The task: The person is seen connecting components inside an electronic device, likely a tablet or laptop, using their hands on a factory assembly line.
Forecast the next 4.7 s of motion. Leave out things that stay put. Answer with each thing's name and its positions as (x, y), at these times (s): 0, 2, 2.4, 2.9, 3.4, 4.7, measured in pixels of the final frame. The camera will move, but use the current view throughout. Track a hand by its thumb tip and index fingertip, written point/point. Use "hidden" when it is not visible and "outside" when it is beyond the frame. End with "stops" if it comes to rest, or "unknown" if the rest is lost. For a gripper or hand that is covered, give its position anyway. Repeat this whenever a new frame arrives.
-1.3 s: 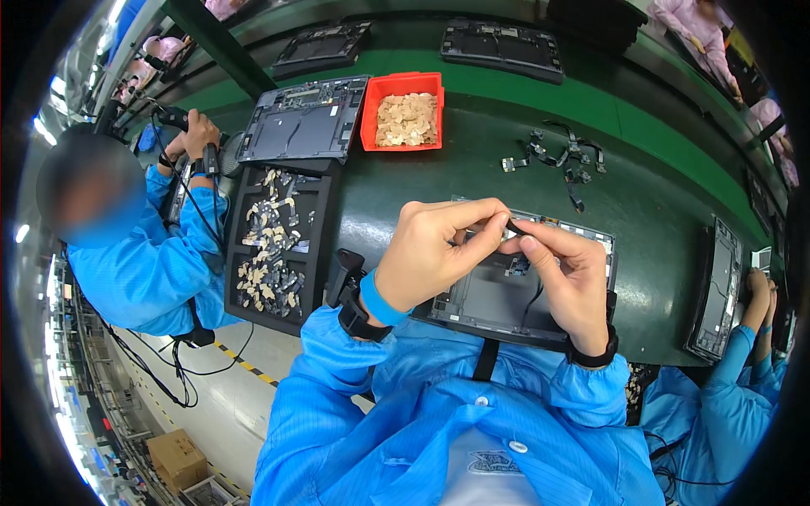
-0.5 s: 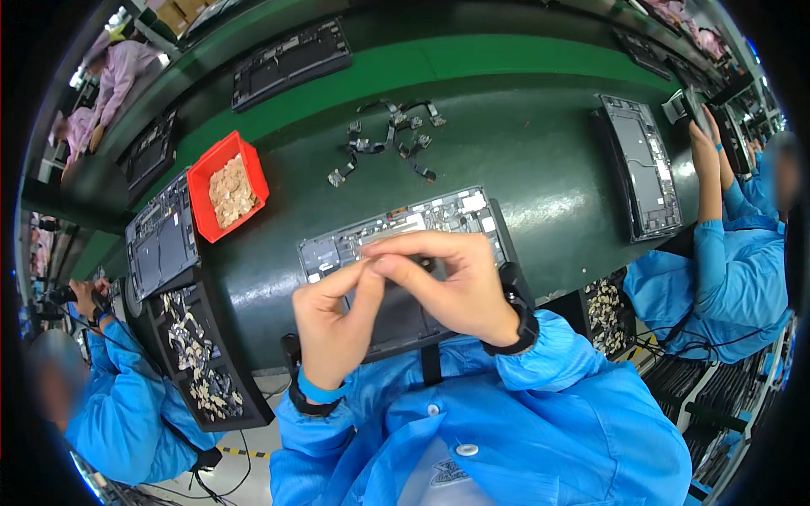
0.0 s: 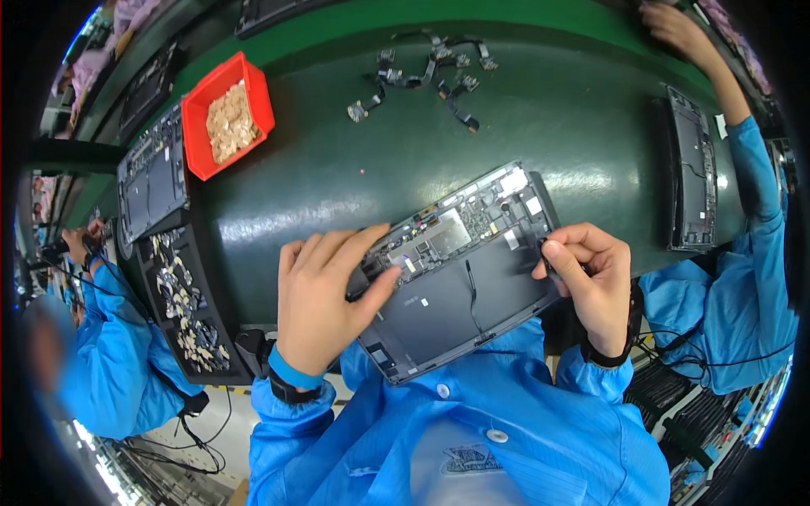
black flex cable with small board: (545, 253) (507, 228) (506, 228) (520, 231) (544, 238) hidden
left hand: (380, 272)/(381, 236) (435, 247)/(481, 227) (442, 246)/(484, 226) (461, 244)/(486, 220) (521, 259)/(534, 243) (520, 255)/(538, 233)
right hand: (547, 245)/(543, 248) (507, 221)/(507, 225) (506, 221)/(507, 225) (542, 254)/(546, 218) (575, 222)/(576, 210) (558, 228)/(558, 215)

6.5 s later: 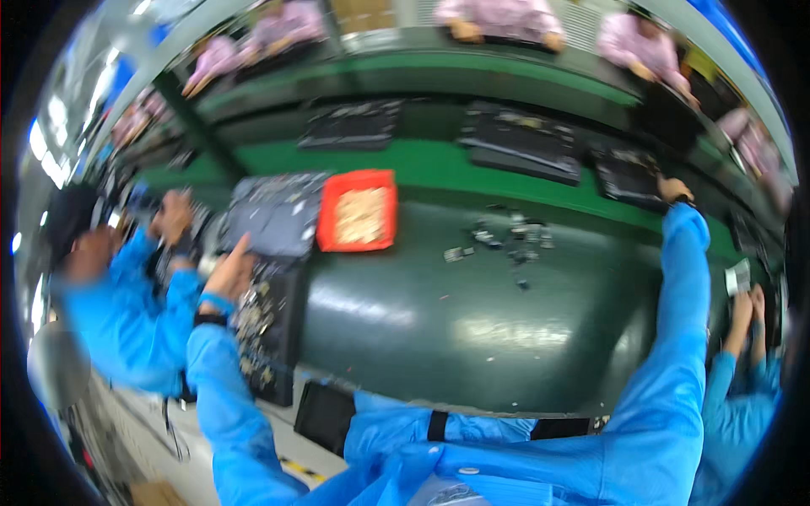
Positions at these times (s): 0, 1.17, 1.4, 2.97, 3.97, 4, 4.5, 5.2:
open gray laptop chassis: (628, 175) (529, 142) (478, 132) stops
open gray laptop chassis: (275, 215) (541, 305) (641, 397) (710, 342) (707, 361) stops
black flex cable with small board: hidden hidden hidden (289, 217) (502, 378) (499, 379) (490, 341) (507, 307)
left hand: (244, 238)/(239, 264) (447, 251)/(474, 241) (617, 408)/(611, 395) (295, 220)/(287, 214) (478, 389)/(482, 367) (480, 386)/(487, 366) (478, 338)/(486, 319) (429, 242)/(427, 223)
right hand: (657, 171)/(670, 187) (629, 400)/(630, 369) (666, 436)/(667, 402) (696, 371)/(705, 354) (504, 395)/(508, 374) (498, 394)/(502, 374) (488, 348)/(486, 335) (520, 321)/(521, 298)

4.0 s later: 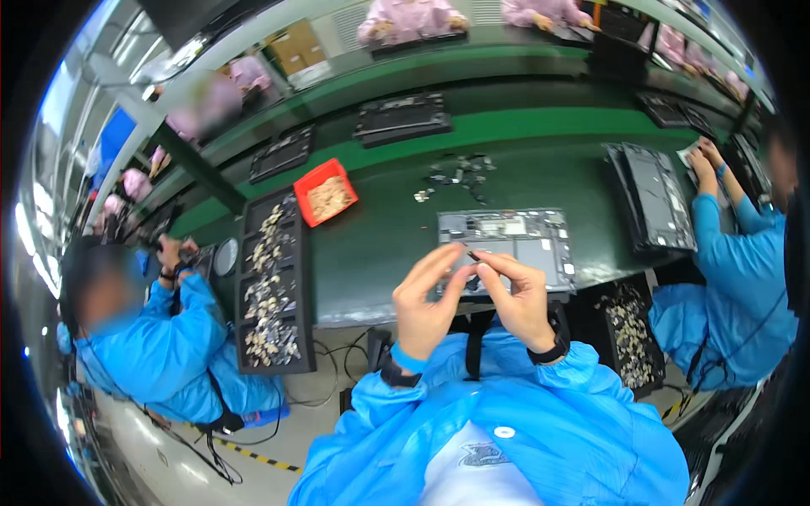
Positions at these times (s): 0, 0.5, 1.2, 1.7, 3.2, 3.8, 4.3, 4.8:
open gray laptop chassis: (506, 252) (506, 252) (506, 252) (506, 252) (506, 252) (502, 264) (497, 274) (497, 274)
black flex cable with small board: (473, 258) (455, 245) (457, 222) (483, 243) (483, 232) (554, 240) (543, 246) (541, 249)
left hand: (462, 271)/(458, 250) (445, 246)/(444, 232) (379, 199)/(372, 183) (475, 236)/(475, 220) (472, 231)/(474, 233) (510, 243)/(536, 229) (500, 254)/(529, 243) (501, 256)/(527, 246)
right hand: (480, 272)/(472, 253) (457, 253)/(450, 243) (472, 225)/(465, 213) (486, 249)/(477, 238) (487, 247)/(480, 225) (556, 236)/(556, 236) (542, 246)/(543, 246) (542, 248)/(543, 250)

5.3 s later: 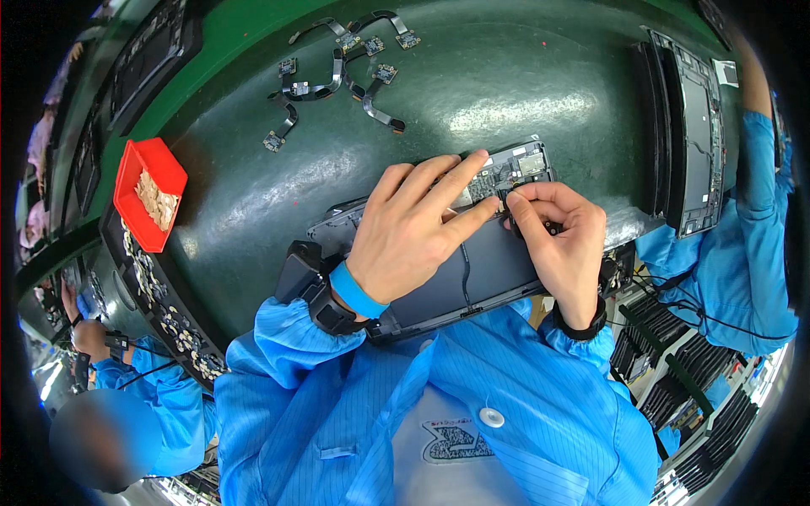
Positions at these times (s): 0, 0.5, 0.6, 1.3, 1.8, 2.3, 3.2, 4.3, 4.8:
black flex cable with small board: (515, 205) (519, 204) (516, 204) (512, 206) (511, 205) (544, 212) (548, 210) (551, 204) (525, 182)
left hand: (445, 218)/(490, 201) (449, 217)/(498, 195) (447, 217)/(496, 197) (446, 217)/(492, 198) (450, 216)/(491, 195) (502, 226)/(521, 198) (525, 237)/(540, 222) (528, 241)/(538, 220) (504, 293)/(523, 229)
right hand: (514, 199)/(513, 197) (523, 200)/(522, 196) (519, 201)/(518, 197) (512, 200)/(512, 197) (511, 201)/(513, 201) (557, 191)/(557, 175) (584, 202)/(586, 182) (565, 201)/(556, 185) (546, 206)/(555, 204)

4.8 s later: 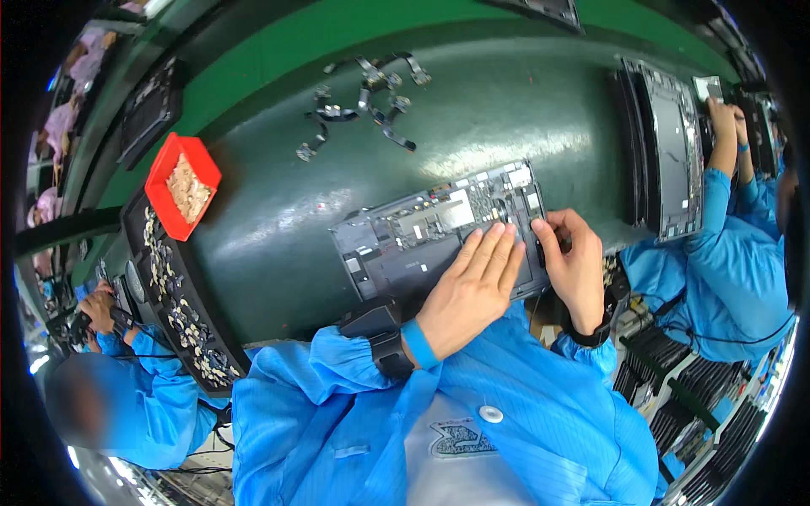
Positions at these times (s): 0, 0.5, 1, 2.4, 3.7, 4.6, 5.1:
open gray laptop chassis: (440, 243) (447, 256) outside (209, 59) stops
open gray laptop chassis: (673, 152) (673, 152) (673, 152) (516, 175) (492, 193) (492, 200) (466, 195)
left hand: (500, 306)/(515, 244) (542, 307)/(542, 229) (561, 292)/(549, 282) (497, 340)/(497, 326) (150, 221)/(149, 211) stops
right hand: (535, 224)/(544, 223) (593, 210)/(590, 187) outside (558, 205)/(541, 191) (462, 244)/(449, 262) (460, 248)/(448, 266) (506, 236)/(503, 246)

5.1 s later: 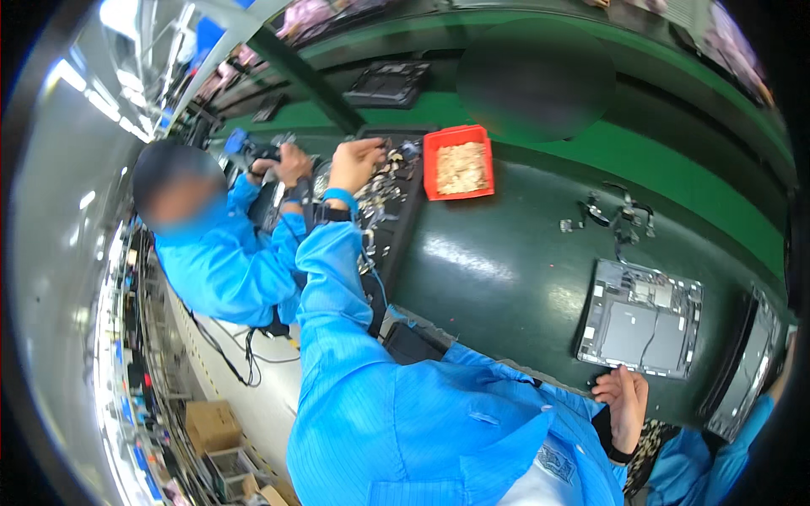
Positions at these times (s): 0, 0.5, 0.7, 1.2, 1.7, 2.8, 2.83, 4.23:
black flex cable with small board: (383, 152) (484, 210) (574, 323) (584, 327) (581, 303) (598, 308) (598, 308) (611, 327)
left hand: (376, 152)/(378, 144) (458, 212)/(475, 200) (561, 311)/(581, 298) (580, 323)/(586, 308) (493, 202)/(492, 194) (587, 307)/(593, 291) (586, 307)/(592, 291) (600, 327)/(605, 326)
right hand: (623, 366)/(613, 374) (594, 376)/(593, 369) (575, 338)/(577, 316) (587, 331)/(584, 316) (596, 319)/(594, 311) (601, 318)/(597, 300) (601, 318)/(597, 301) (608, 335)/(623, 307)

